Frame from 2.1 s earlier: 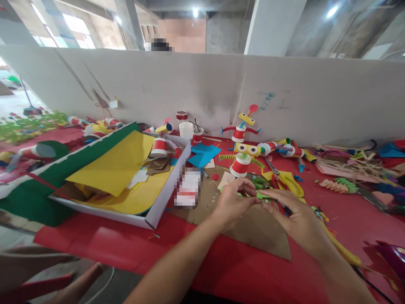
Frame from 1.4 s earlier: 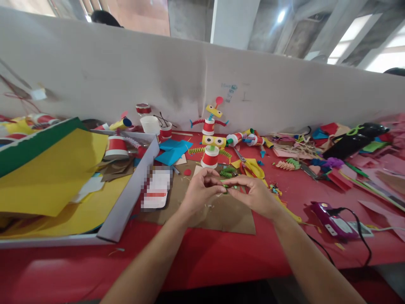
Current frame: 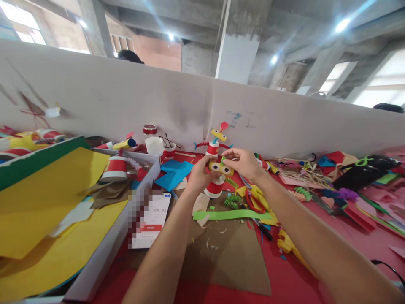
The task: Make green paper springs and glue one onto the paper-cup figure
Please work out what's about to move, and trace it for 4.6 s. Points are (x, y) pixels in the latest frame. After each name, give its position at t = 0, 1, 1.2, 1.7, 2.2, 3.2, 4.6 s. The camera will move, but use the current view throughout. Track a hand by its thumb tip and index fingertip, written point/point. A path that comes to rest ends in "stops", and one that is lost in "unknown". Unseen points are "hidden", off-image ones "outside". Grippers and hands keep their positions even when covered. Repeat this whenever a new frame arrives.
yellow hot glue gun: (290, 246) (290, 246) (290, 246) (290, 246) (290, 246) (290, 246) (310, 264)
left hand: (219, 174)/(218, 160) (217, 173)/(217, 163) (216, 173)/(217, 163) (217, 173)/(216, 162) (218, 174)/(216, 157) (187, 198)/(190, 195) (228, 218)/(224, 216)
right hand: (222, 160)/(222, 156) (221, 161)/(220, 156) (220, 162)/(219, 158) (222, 162)/(220, 157) (245, 163)/(243, 157) (231, 238)/(221, 236) (289, 256)/(281, 260)

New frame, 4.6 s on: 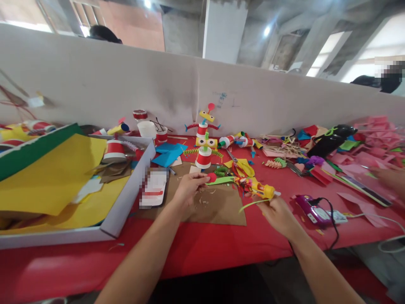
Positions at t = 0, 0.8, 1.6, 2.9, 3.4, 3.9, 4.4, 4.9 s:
yellow hot glue gun: (260, 191) (244, 187) (245, 187) hidden (265, 195) stops
small red paper circle: (212, 177) (213, 181) (214, 180) hidden hidden (206, 131) stops
left hand: (212, 177)/(210, 178) (214, 180)/(213, 180) (214, 180)/(212, 181) (199, 160)/(197, 155) (206, 138)/(204, 131) (208, 140)/(205, 135) stops
right hand: (253, 194)/(250, 200) (237, 194)/(236, 200) (239, 195)/(238, 201) (227, 155)/(224, 155) (213, 126)/(213, 128) (208, 128)/(208, 129) stops

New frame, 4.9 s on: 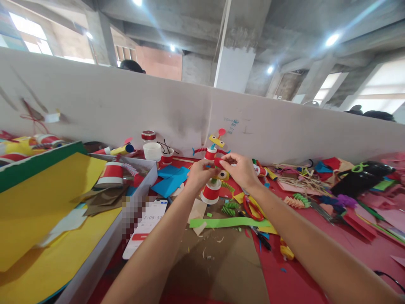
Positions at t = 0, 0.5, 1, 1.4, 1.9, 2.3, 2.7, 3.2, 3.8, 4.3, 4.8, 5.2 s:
paper-cup figure with green spring arms: (212, 187) (212, 187) (212, 187) (212, 186) (214, 187) (214, 187) (214, 187) (214, 186) (220, 172) (214, 162) stops
small red paper circle: (218, 162) (219, 162) (219, 163) (219, 161) (219, 161) (219, 161) (219, 161) (220, 161) (228, 150) (217, 142) stops
left hand: (220, 170)/(219, 166) (220, 170)/(219, 168) (219, 170)/(219, 168) (220, 171)/(216, 164) (192, 201)/(189, 198) (198, 217)/(200, 217) (203, 231)/(205, 218) (199, 220)/(200, 224) (195, 218)/(200, 220) stops
right hand: (222, 162)/(221, 162) (221, 164)/(221, 161) (220, 164)/(220, 160) (259, 158)/(249, 158) (247, 287)/(234, 280) (260, 285)/(252, 288) (242, 247)/(238, 235) (205, 200)/(212, 193) (209, 182)/(217, 176) (206, 171)/(213, 165) stops

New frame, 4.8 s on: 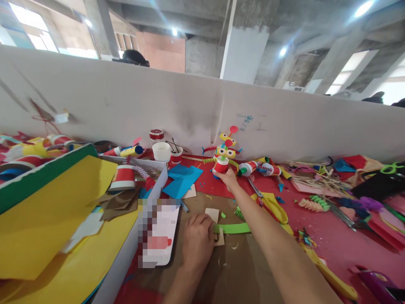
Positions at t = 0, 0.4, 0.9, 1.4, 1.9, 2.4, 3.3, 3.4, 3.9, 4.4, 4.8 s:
long green paper strip: (240, 228) (240, 228) (240, 228) (250, 230) (236, 226) (232, 227) (222, 229) (215, 236) (219, 218) (226, 212) (243, 197)
beige paper scrap with round hole: (219, 237) (219, 237) (219, 237) (219, 237) (219, 237) (219, 237) (219, 237) (219, 237) (219, 237) (219, 237) (212, 229)
plain beige paper scrap: (212, 215) (212, 215) (212, 215) (212, 215) (212, 215) (208, 216) (196, 200) stops
left hand: (209, 223)/(215, 226) (210, 224)/(215, 227) (211, 223)/(215, 227) (216, 228)/(216, 219) (214, 230)/(210, 210) (202, 218)/(203, 217) (225, 236)/(227, 215) (235, 243)/(238, 230) (200, 211)/(195, 208) (189, 209)/(189, 204) (214, 232)/(217, 222)
right hand: (214, 172)/(220, 165) (214, 171)/(220, 165) (217, 174)/(223, 166) (237, 225)/(231, 222) (241, 236)/(235, 227) (249, 226)/(246, 226) (243, 240)/(234, 231) (241, 240)/(233, 235) (260, 235)/(257, 233) (270, 219)/(268, 219) (274, 219)/(278, 221)

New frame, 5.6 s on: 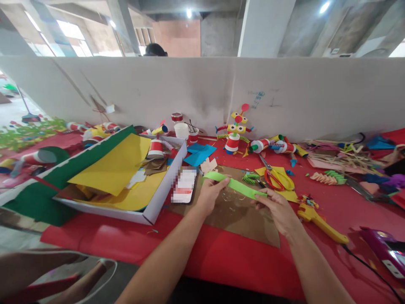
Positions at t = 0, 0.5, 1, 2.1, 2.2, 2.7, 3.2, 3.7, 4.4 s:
long green paper strip: (236, 185) (239, 164) (208, 162) (215, 149) stops
large yellow paper sheet: (116, 165) (116, 165) (116, 165) (116, 165) (116, 165) (116, 165) (119, 153) (170, 157) (245, 228)
left hand: (231, 179)/(231, 176) (208, 172)/(202, 164) (207, 176)/(210, 167) (212, 179)/(216, 169) (213, 177)/(218, 171) (129, 174)/(126, 169) (114, 169)/(118, 163) (162, 210)/(172, 204) (208, 239)/(212, 243)
right hand: (255, 195)/(256, 195) (262, 169)/(264, 173) (207, 163)/(205, 160) (221, 169)/(216, 168) (232, 184)/(226, 183) (277, 250)/(269, 241) (272, 253)/(265, 242) (269, 258)/(309, 246) (278, 262)/(268, 256)

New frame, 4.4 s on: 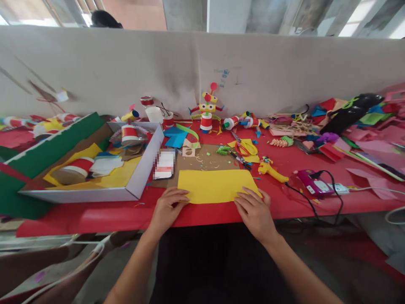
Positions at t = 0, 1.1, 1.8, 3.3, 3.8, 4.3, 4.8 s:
large yellow paper sheet: (216, 186) (213, 183) (210, 178) (211, 176) stops
left hand: (187, 199)/(190, 201) (180, 180)/(182, 180) (178, 178)/(180, 176) (206, 198)/(201, 180) (204, 197)/(200, 179) (205, 197)/(206, 181) (202, 199)/(191, 179)
right hand: (239, 201)/(233, 200) (241, 183)/(241, 184) (237, 176)/(237, 168) (217, 203)/(212, 186) (226, 197)/(225, 180) (213, 196)/(217, 178) (235, 197)/(243, 181)

